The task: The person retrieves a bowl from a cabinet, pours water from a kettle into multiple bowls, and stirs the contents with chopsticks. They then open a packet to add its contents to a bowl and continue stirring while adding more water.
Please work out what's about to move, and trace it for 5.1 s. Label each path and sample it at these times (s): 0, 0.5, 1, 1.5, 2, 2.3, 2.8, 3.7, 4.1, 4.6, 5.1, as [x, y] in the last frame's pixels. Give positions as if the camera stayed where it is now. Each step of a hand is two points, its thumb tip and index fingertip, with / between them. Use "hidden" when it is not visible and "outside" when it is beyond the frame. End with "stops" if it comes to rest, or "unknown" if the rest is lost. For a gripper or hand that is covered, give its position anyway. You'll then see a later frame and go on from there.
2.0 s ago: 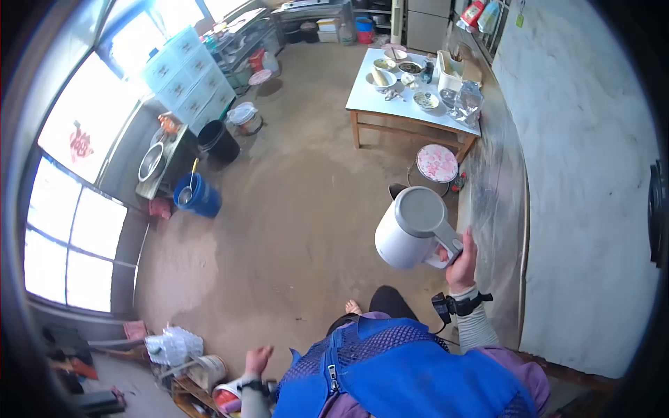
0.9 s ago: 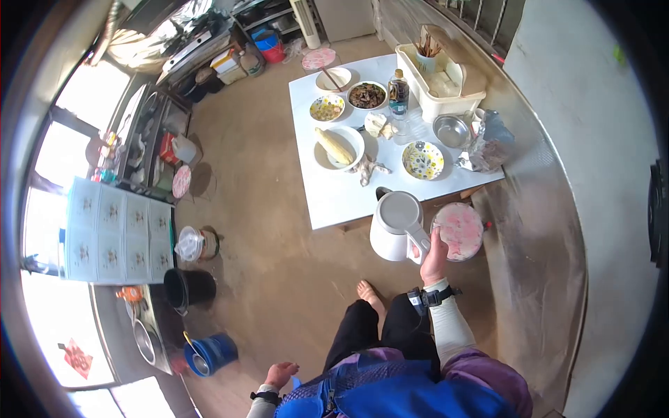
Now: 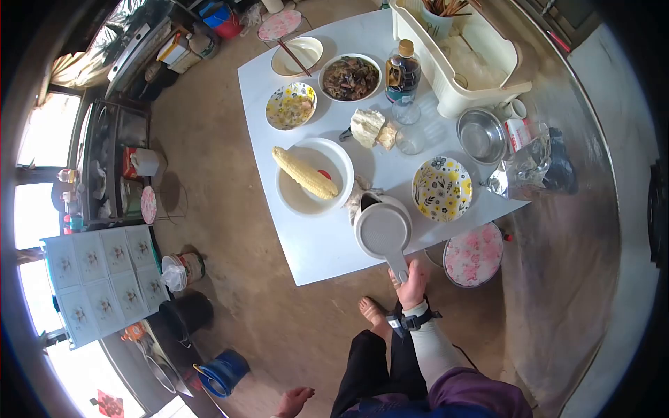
clear drinking glass: [410, 139] [410, 139] [410, 128] [441, 122] [439, 128] stops
small clear plastic packet: [387, 136] [387, 136] [387, 136] [387, 136] [387, 136] [387, 138] [407, 165] outside outside hidden hidden
left hand: [310, 391]/[311, 391] [328, 378]/[330, 378] [331, 378]/[334, 379] [333, 374]/[335, 374] [332, 372]/[335, 372] [328, 374]/[331, 374] [325, 344]/[323, 335] outside outside unknown
right hand: [416, 259]/[399, 268] [419, 198]/[422, 187] [407, 146]/[396, 128] [429, 130]/[420, 118] [404, 137]/[404, 123] [387, 140]/[399, 133] [410, 177]/[413, 159] outside outside unknown

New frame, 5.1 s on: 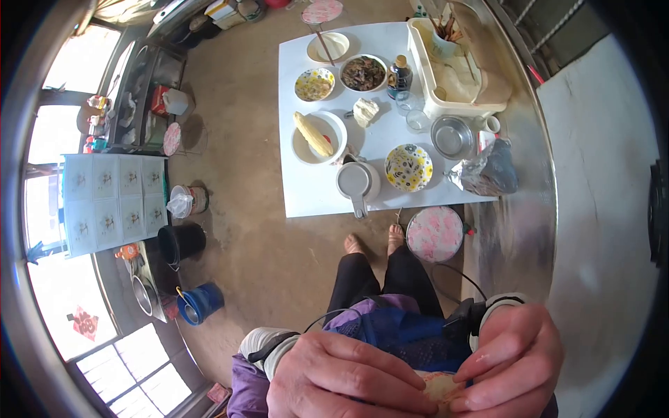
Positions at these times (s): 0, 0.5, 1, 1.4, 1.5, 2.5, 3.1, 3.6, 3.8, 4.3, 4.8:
small clear plastic packet: [439, 389] [447, 341] [449, 310] [428, 192] [422, 193] [412, 177] [409, 172] [412, 164] stops
left hand: outside [405, 401]/[423, 402] [408, 337]/[420, 332] [417, 187]/[420, 183] [414, 185]/[415, 184] [401, 172]/[403, 175] [400, 180]/[402, 178] [404, 170]/[399, 163] [405, 169]/[399, 162] [403, 164]/[403, 158] [402, 162]/[401, 162]
right hand: outside [442, 415]/[456, 404] [435, 374]/[454, 368] [438, 189]/[443, 183] [430, 182]/[433, 181] [420, 175]/[421, 176] [413, 178]/[415, 168] [421, 169]/[418, 166] [424, 168]/[420, 166] [423, 169]/[418, 165] [425, 166]/[422, 161]

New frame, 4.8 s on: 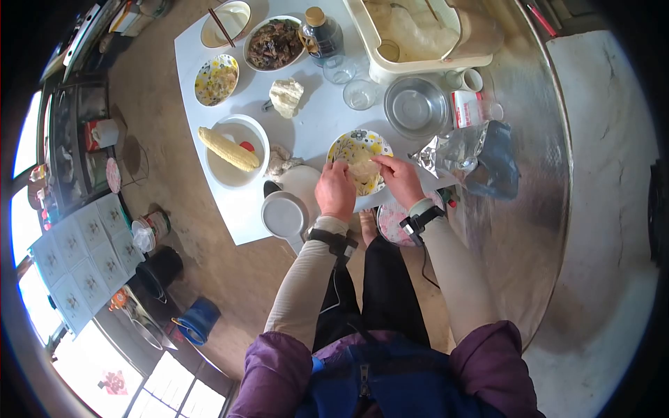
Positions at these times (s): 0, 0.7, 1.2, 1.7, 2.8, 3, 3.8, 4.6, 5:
white electric kettle with grey lid: [291, 206] [291, 206] [293, 204] [280, 205] [319, 213] [320, 209] [317, 216] [278, 201] [254, 201]
small clear plastic packet: [362, 167] [414, 157] [406, 162] [407, 170] stops
left hand: [346, 170]/[346, 169] [357, 263]/[354, 255] [322, 247]/[316, 239] [292, 246]/[288, 242] [317, 242]/[306, 237] [316, 240]/[305, 234] [313, 245]/[304, 241] [267, 246]/[262, 240] [256, 249]/[252, 247]
right hand: [382, 166]/[376, 158] [414, 172]/[412, 166] [400, 172]/[408, 152] [414, 202]/[421, 191] [416, 246]/[416, 242] [416, 245]/[416, 241] [410, 232]/[408, 227] [396, 4]/[418, 2] outside

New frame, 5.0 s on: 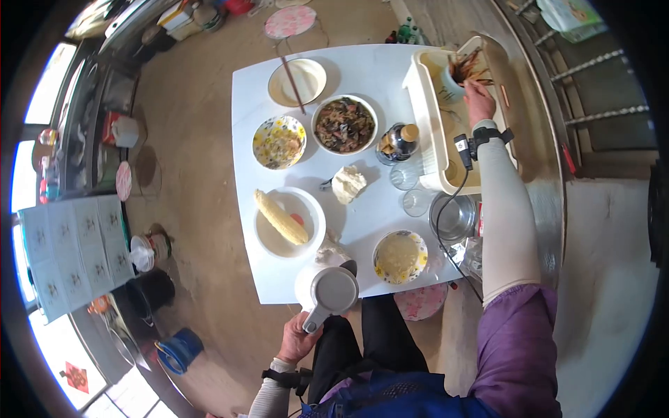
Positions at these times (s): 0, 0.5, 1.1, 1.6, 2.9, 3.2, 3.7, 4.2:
white electric kettle with grey lid: [327, 287] [305, 292] [305, 302] [293, 305] [295, 300] [295, 300] [295, 300] [305, 304]
pair of wooden chopsticks: [476, 79] [511, 242] [377, 394] [393, 288] [400, 279] [408, 273] [403, 293] [410, 307]
left hand: [321, 327]/[317, 324] [302, 324]/[300, 323] [296, 330]/[292, 329] [287, 330]/[281, 324] [282, 326]/[277, 324] [283, 327]/[278, 326] [284, 328]/[278, 325] [296, 333]/[290, 330]
right hand: [466, 81]/[470, 79] [539, 223]/[527, 234] [373, 399]/[367, 402] [400, 306]/[397, 307] [418, 288]/[414, 280] [421, 278]/[417, 272] [407, 305]/[406, 298] [410, 326]/[407, 320]

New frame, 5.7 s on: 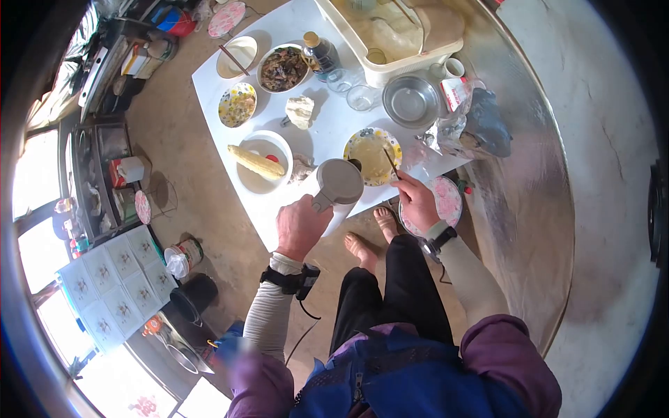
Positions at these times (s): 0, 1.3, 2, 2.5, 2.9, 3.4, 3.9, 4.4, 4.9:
white electric kettle with grey lid: [331, 190] [336, 191] [329, 191] [332, 198] [339, 193] [329, 195] [292, 216] [281, 214] [282, 217]
pair of wooden chopsticks: [394, 167] [379, 183] [396, 179] [398, 179] [399, 177] [377, 181] [386, 161] [390, 182] [369, 175]
left hand: [329, 210]/[313, 210] [331, 213]/[316, 211] [319, 221]/[306, 220] [325, 224]/[311, 221] [338, 213]/[321, 210] [319, 227]/[307, 223] [289, 248]/[285, 245] [280, 245]/[276, 242] [279, 248]/[275, 247]
right hand: [401, 193]/[394, 186] [390, 203]/[383, 198] [398, 197]/[393, 192] [404, 199]/[399, 195] [404, 198]/[400, 193] [391, 197]/[385, 193] [389, 188]/[382, 182] [385, 211]/[378, 206] [369, 205]/[362, 200]

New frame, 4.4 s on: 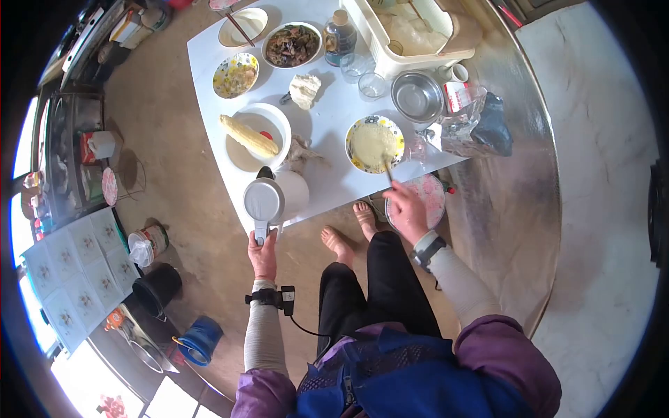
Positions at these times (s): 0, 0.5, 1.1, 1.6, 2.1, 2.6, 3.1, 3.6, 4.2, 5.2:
pair of wooden chopsticks: [389, 173] [368, 165] [382, 181] [385, 126] [385, 126] [385, 126] hidden hidden hidden hidden
left hand: [273, 231]/[268, 226] [270, 234]/[265, 233] [269, 240]/[260, 235] [261, 285]/[255, 284] [274, 339]/[275, 339] [232, 368]/[235, 368] [206, 358]/[210, 359] [157, 336]/[162, 336] [117, 322]/[120, 322] [127, 272]/[128, 272]
right hand: [391, 199]/[385, 193] [375, 191]/[369, 185] [386, 212]/[380, 206] [365, 168]/[365, 155] [369, 185]/[361, 158] [351, 268]/[352, 256] [236, 271]/[239, 263] [93, 239]/[93, 235] [83, 280]/[82, 278] [113, 264]/[113, 264]

